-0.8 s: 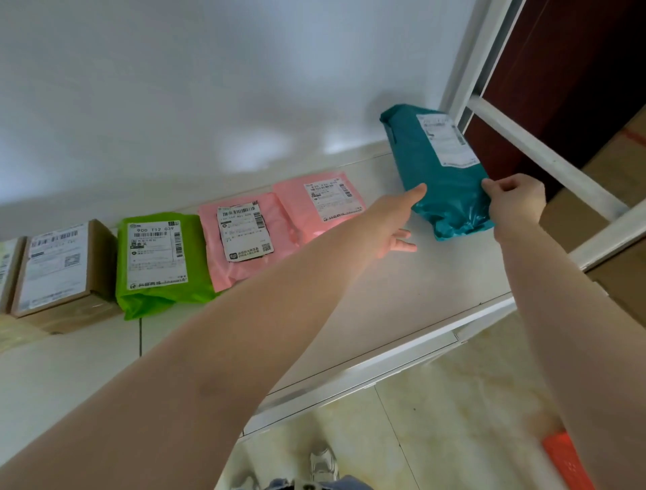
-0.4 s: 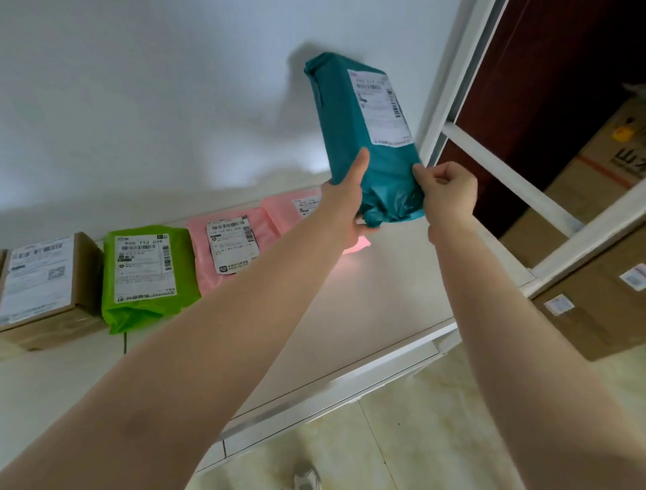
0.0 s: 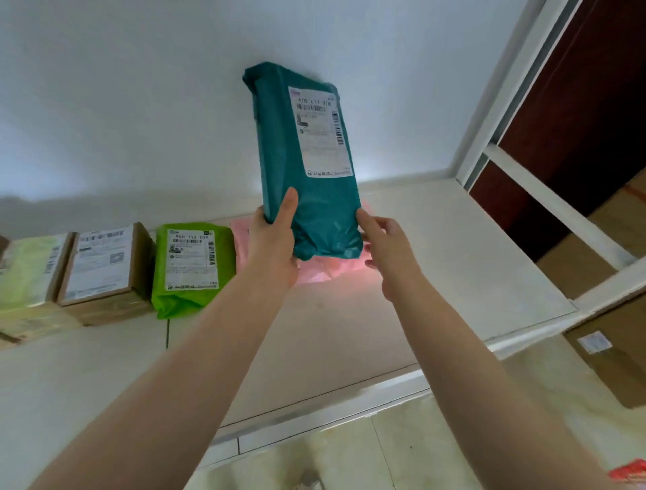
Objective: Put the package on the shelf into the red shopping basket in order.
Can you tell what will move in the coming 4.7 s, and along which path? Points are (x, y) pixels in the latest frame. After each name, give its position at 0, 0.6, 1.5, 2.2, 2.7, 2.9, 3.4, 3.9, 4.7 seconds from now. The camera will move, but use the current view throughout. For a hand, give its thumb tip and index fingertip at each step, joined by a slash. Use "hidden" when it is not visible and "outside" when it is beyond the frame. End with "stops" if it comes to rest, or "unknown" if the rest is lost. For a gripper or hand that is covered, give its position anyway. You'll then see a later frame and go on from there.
teal plastic mailer package: (307, 162) (273, 179) (249, 195) (352, 261) (595, 450) outside outside outside outside
left hand: (295, 190)/(289, 199) (243, 233)/(251, 230) (229, 247)/(233, 246) (304, 309)/(307, 297) (504, 477)/(496, 459) outside outside outside outside
right hand: (359, 210)/(363, 220) (308, 218)/(307, 213) (285, 242)/(290, 230) (370, 333)/(379, 317) outside outside outside outside outside

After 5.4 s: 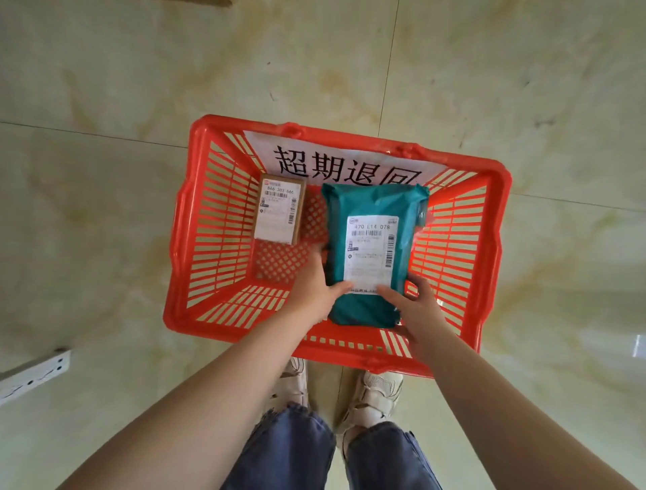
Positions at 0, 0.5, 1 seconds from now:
teal plastic mailer package: (370, 253) (389, 251) (382, 254)
left hand: (352, 281)/(330, 241) (371, 269)/(355, 232) (369, 264)/(351, 236)
right hand: (376, 286)/(398, 272) (393, 274)/(409, 271) (389, 275)/(401, 291)

